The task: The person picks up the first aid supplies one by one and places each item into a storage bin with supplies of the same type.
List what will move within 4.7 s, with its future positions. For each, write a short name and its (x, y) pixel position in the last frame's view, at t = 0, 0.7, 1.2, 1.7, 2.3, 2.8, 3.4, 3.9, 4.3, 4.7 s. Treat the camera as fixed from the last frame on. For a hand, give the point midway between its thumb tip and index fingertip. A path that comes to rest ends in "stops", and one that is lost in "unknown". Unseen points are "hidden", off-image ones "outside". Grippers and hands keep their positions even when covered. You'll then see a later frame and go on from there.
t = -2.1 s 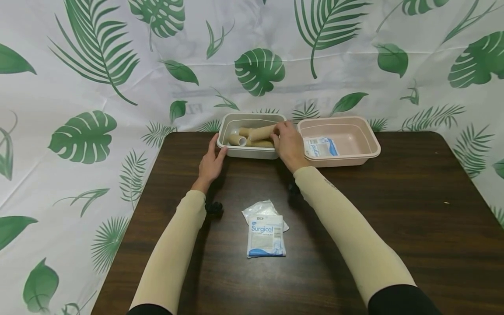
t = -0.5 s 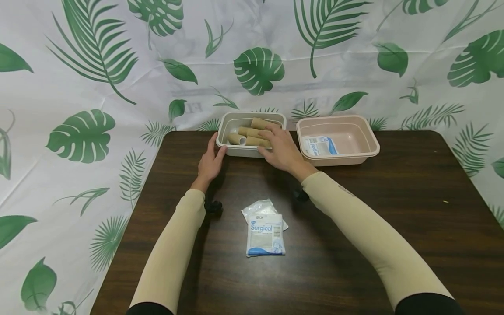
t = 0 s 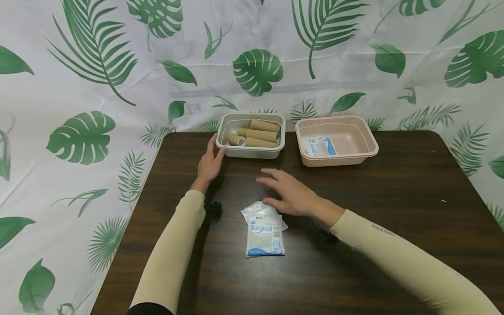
blue and white surgical gauze packet: (265, 236) (266, 237) (266, 237) (265, 239) (284, 198) (311, 164) (339, 138) (344, 136) (344, 136) (341, 144)
right hand: (262, 190) (269, 243) (268, 242) (269, 244) (290, 208) (316, 172) (341, 143) (346, 139) stops

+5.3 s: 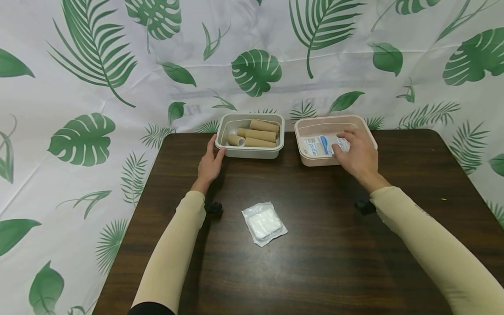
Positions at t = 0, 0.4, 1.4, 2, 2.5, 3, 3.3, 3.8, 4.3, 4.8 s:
white gauze packet: (265, 224) (265, 224) (263, 224) (264, 225) (264, 225) (263, 223) (266, 216) (287, 179) (325, 144) (339, 137)
right hand: (339, 140) (307, 152) (261, 227) (263, 230) (262, 229) (262, 226) (265, 220) (287, 184) (326, 147) (340, 137)

